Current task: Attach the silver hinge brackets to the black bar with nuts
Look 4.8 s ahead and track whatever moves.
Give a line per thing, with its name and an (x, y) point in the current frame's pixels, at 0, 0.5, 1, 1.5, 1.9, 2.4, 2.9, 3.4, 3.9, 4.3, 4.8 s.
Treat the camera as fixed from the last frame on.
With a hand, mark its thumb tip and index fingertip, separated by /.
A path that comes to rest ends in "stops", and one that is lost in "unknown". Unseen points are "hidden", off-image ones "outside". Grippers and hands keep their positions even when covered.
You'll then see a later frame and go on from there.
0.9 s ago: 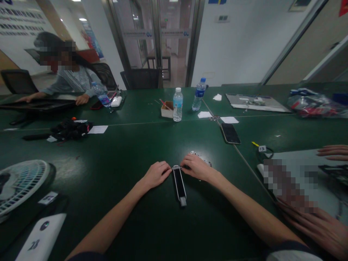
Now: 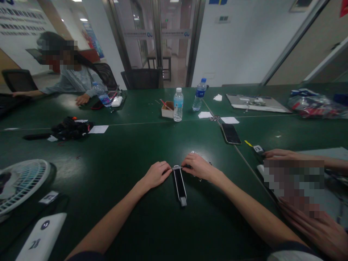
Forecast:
silver hinge bracket: hidden hidden hidden hidden hidden (204, 165) (203, 167) (210, 162) stops
small silver nut: hidden hidden hidden hidden hidden (192, 175) (192, 175) (192, 175) (192, 170) (193, 168) (180, 169)
left hand: (171, 170)/(171, 172) (171, 170)/(171, 172) (171, 170)/(171, 172) (171, 170)/(171, 172) (171, 170)/(171, 172) (171, 171)/(171, 172) (172, 170)/(173, 170) (171, 171)/(173, 169) (171, 171)/(173, 169) (172, 172)/(174, 168) (177, 174)/(178, 169)
right hand: (183, 169)/(182, 168) (184, 169)/(182, 168) (183, 169)/(182, 168) (184, 169)/(183, 168) (184, 169)/(183, 168) (201, 155)/(201, 155) (203, 169)/(201, 169) (211, 163)/(207, 160) (197, 171)/(194, 170) (198, 168)/(196, 170) (181, 170)/(183, 167)

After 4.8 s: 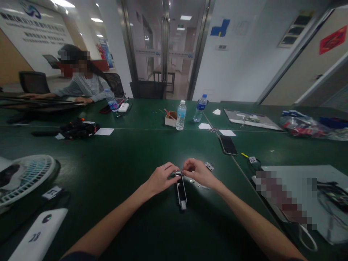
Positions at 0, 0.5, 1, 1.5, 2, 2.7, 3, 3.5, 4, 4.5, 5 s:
left hand: (179, 176)/(179, 173) (176, 174)/(177, 172) (171, 173)/(172, 171) (171, 175)/(172, 174) (174, 174)/(176, 173) (171, 173)/(173, 169) (175, 173)/(177, 173) (174, 174)/(175, 171) (173, 174)/(174, 173) (173, 174)/(175, 173) (175, 174)/(176, 171)
right hand: (182, 173)/(184, 170) (176, 172)/(181, 170) (181, 170)/(182, 169) (188, 173)/(186, 174) (189, 173)/(187, 174) (190, 179)/(190, 180) (180, 173)/(181, 174) (179, 173)/(178, 172) (185, 174)/(184, 174) stops

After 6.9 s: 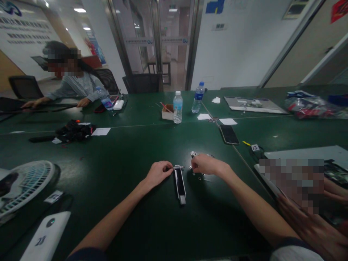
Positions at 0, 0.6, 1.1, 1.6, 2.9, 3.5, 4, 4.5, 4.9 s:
right hand: (196, 171)/(194, 171) (202, 181)/(198, 178) (205, 177)/(201, 177) unknown

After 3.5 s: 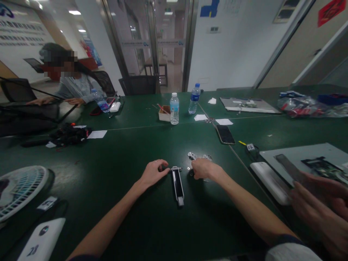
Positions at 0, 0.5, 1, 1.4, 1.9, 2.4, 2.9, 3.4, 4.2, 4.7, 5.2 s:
small silver washer: (188, 168) (188, 168) (188, 168) (188, 168) (188, 168) (188, 168) (188, 168) (191, 171) (171, 164) (170, 163) (180, 168)
right hand: (196, 178)/(196, 174) (194, 178)/(196, 173) (193, 175)/(194, 174) (193, 175)/(194, 173) (192, 175)/(194, 173) (196, 164)/(193, 165) (194, 171)/(194, 169) (191, 174)/(191, 165) (171, 167)/(172, 169) (171, 163)/(173, 166) (183, 168)/(183, 169)

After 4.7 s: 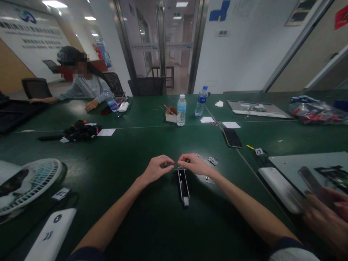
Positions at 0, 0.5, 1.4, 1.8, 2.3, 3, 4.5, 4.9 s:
small silver washer: (177, 162) (186, 168) hidden hidden hidden hidden hidden hidden
small silver nut: hidden hidden hidden (194, 169) (194, 169) (193, 168) (180, 166) (179, 167)
right hand: (178, 163)/(179, 166) (189, 169)/(188, 170) (198, 157)/(197, 158) (208, 162)/(205, 162) (200, 166)/(196, 165) (196, 171)/(193, 170) (179, 170)/(181, 166) (180, 170)/(182, 167)

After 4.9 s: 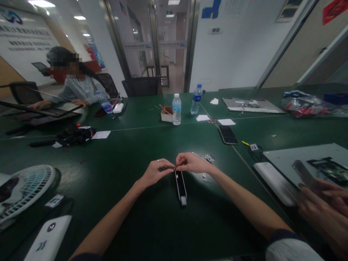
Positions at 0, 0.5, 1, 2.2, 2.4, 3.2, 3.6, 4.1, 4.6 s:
small silver nut: (176, 167) (184, 167) stops
right hand: (177, 170)/(178, 167) (187, 170)/(186, 170) (186, 169)/(186, 170) (185, 170)/(186, 171) (185, 170)/(186, 171) (186, 170)/(186, 172) (186, 170)/(186, 172) (199, 156)/(198, 157) (204, 158)/(202, 157)

